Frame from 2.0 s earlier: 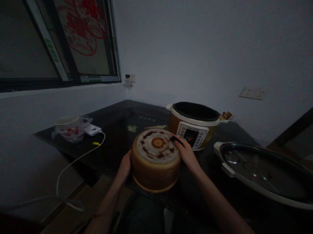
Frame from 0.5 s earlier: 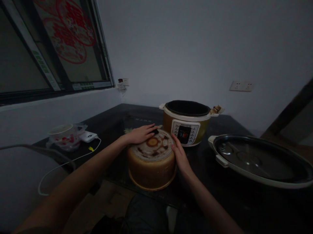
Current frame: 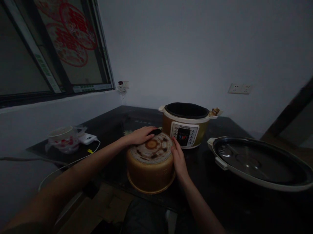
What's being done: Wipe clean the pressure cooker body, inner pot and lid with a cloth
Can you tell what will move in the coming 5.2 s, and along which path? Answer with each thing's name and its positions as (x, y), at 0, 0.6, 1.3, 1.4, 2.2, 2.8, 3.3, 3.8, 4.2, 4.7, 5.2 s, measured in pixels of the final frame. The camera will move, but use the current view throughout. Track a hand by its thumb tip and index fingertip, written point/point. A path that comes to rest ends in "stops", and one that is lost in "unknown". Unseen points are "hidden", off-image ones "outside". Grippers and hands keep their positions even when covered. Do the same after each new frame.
black cloth: (156, 131) (157, 129) (160, 130) (161, 129) (175, 147) (166, 131) (167, 159) (142, 159) (136, 136) (151, 127) (155, 128)
left hand: (155, 134)/(157, 129) (159, 132)/(156, 130) (162, 130)/(161, 129) (162, 131)/(162, 130) (175, 153)/(183, 152) (168, 133)/(168, 132) (166, 173)/(178, 171) (142, 167)/(152, 158) (135, 137)/(138, 132) (155, 130)/(158, 130) (158, 130)/(161, 130)
right hand: (172, 145)/(172, 137) (165, 170)/(178, 146) (162, 184)/(178, 156) (163, 186)/(177, 157) (161, 187)/(174, 160) (161, 187)/(173, 161) (163, 186)/(172, 163) (163, 183)/(174, 162) stops

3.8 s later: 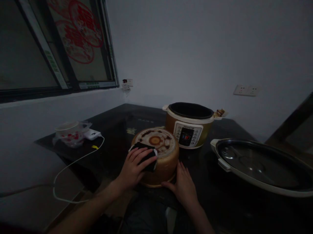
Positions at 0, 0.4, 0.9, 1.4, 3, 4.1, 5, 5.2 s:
black cloth: (145, 157) (140, 134) (154, 125) (158, 127) hidden (181, 148) (174, 143) (177, 151)
left hand: (145, 165)/(155, 156) (139, 135)/(141, 130) (158, 129)/(161, 129) (162, 128)/(164, 129) unknown

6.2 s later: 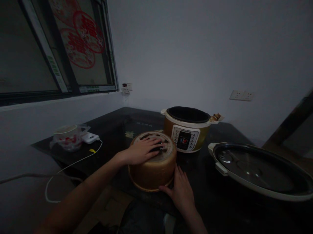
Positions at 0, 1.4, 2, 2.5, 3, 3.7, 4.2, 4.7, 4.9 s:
golden inner pot: (153, 162) (151, 160) (151, 160) (151, 160) (151, 160) (144, 157) (141, 152) (129, 147) (134, 146)
black cloth: (156, 148) (180, 172) (208, 184) (205, 187) (199, 188) stops
left hand: (158, 153)/(165, 145) (183, 175)/(191, 165) (205, 182)/(205, 181) (189, 200)/(198, 195) (117, 152)/(123, 147) (118, 151)/(125, 146) unknown
right hand: (162, 186)/(174, 166) (168, 185)/(170, 170) (204, 187)/(208, 175) (208, 180)/(213, 167) (177, 155)/(173, 152) (175, 145)/(166, 150) (172, 130)/(164, 131) (158, 137)/(156, 132) (161, 140)/(159, 136)

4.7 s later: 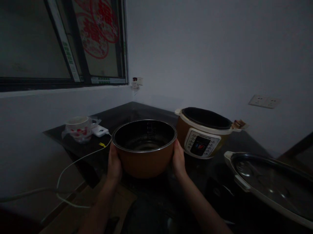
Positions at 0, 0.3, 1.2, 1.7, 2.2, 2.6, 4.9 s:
black cloth: (220, 200) (220, 200) (220, 200) (220, 200) (227, 203) (221, 202) hidden
pressure cooker lid: (274, 193) (274, 193) (274, 193) (274, 193) (274, 193) (274, 193) (222, 183)
left hand: (112, 144)/(122, 135) (118, 142)/(125, 135) (123, 141)/(127, 136) unknown
right hand: (175, 141)/(171, 134) (176, 144)/(173, 138) (173, 146)/(171, 140) (171, 145)/(171, 139) (216, 198)/(211, 188) (217, 204)/(219, 189) unknown

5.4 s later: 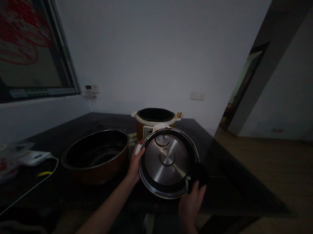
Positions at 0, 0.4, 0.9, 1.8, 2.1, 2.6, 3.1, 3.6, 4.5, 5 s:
black cloth: (197, 176) (197, 176) (188, 150) (157, 150) (156, 167) (159, 151) (167, 153) (164, 144) (160, 143) (154, 150)
left hand: (146, 148)/(145, 142) (144, 150)/(149, 149) stops
right hand: (190, 185)/(201, 178) (189, 185)/(201, 178) (188, 155)/(188, 148) (152, 159)/(150, 146) (154, 177)/(146, 166) (156, 157)/(153, 145) (161, 159)/(160, 146) (161, 149)/(162, 138) (161, 143)/(160, 138) (152, 156)/(149, 147)

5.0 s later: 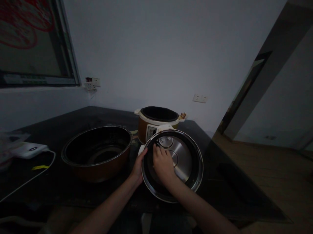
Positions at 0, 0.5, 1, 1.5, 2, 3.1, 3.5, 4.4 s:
black cloth: (156, 150) (160, 156) (156, 165) (171, 181) (162, 157) (182, 156) (179, 176) (162, 163)
right hand: (155, 156)/(153, 147) (157, 164)/(152, 152) (156, 176)/(149, 165) (177, 191)/(165, 187) (153, 167)/(155, 152) (173, 163)/(182, 151) (167, 182)/(176, 169) (152, 174)/(149, 160)

